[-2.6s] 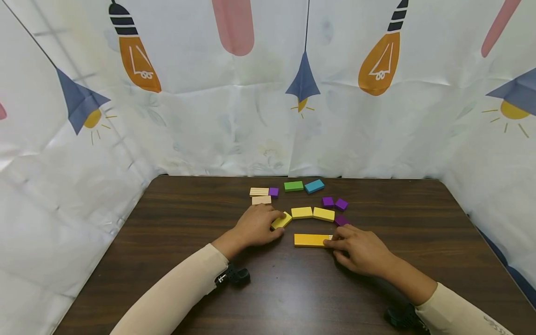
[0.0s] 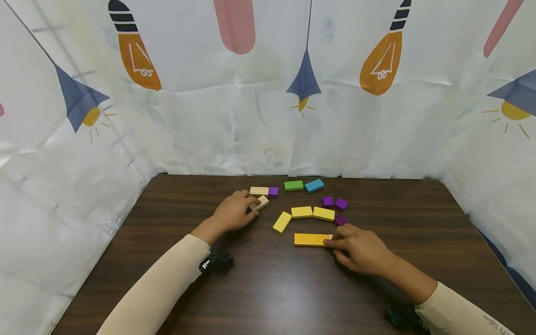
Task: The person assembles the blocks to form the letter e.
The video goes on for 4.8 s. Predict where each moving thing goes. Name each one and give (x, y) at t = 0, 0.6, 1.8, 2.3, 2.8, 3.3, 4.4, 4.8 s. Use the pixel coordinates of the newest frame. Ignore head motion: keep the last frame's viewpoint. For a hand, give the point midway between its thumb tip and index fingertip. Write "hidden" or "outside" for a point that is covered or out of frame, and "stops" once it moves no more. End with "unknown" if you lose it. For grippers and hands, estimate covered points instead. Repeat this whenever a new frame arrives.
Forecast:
plain light wooden block: (260, 203) (259, 206) (259, 214) (265, 229) (270, 242) (274, 244) stops
left hand: (246, 209) (244, 210) (248, 218) (254, 234) (260, 247) (262, 251) (263, 250) (258, 229)

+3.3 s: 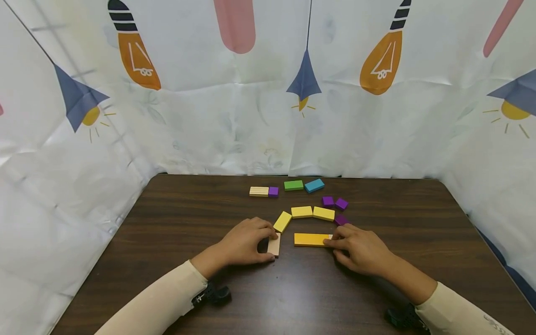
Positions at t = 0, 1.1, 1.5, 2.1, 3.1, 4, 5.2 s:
small purple square block: (273, 191) (273, 191) (273, 191) (273, 191) (276, 192) (274, 202) (278, 219)
left hand: (262, 251) (263, 250) (258, 229) (257, 205) (263, 201) (261, 204) (265, 220)

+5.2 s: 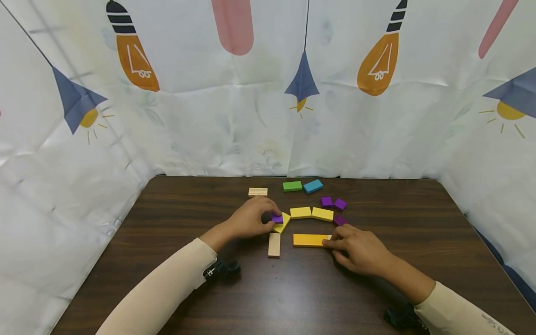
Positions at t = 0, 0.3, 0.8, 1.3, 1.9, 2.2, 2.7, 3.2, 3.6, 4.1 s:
small purple square block: (277, 220) (281, 226) (285, 237) stops
left hand: (264, 221) (268, 227) (272, 238) (275, 241) (277, 244) (277, 243) (278, 243) (278, 241) (269, 221) (254, 204)

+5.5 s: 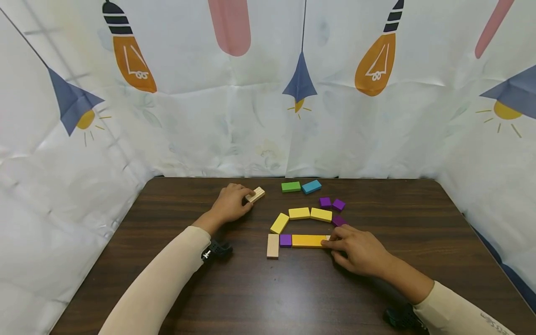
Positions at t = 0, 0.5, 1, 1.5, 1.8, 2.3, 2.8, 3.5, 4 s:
striped-grain wooden block: (255, 195) (255, 196) (255, 197) (259, 206) (264, 215) (268, 229) (272, 240) (278, 256) (277, 267)
left hand: (240, 200) (241, 201) (243, 201) (246, 211) (250, 220) (254, 235) (258, 248) (264, 265) (263, 277)

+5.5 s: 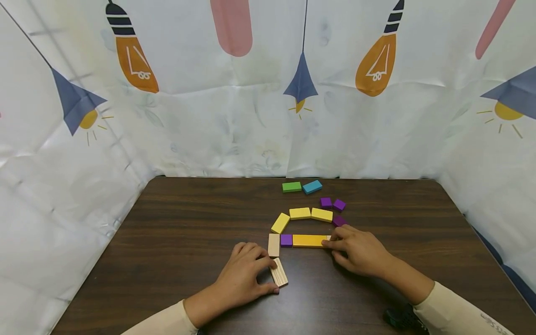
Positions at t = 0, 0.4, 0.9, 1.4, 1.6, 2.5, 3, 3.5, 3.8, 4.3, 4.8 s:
left hand: (265, 284) (265, 283) (266, 282) (266, 276) (267, 264) (288, 248) stops

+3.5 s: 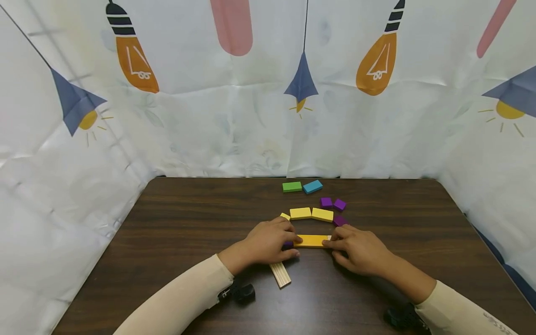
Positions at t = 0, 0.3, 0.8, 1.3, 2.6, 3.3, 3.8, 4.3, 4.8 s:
right hand: (316, 252) (316, 253) (316, 252) (316, 253) (319, 211) (308, 188) (302, 186) unknown

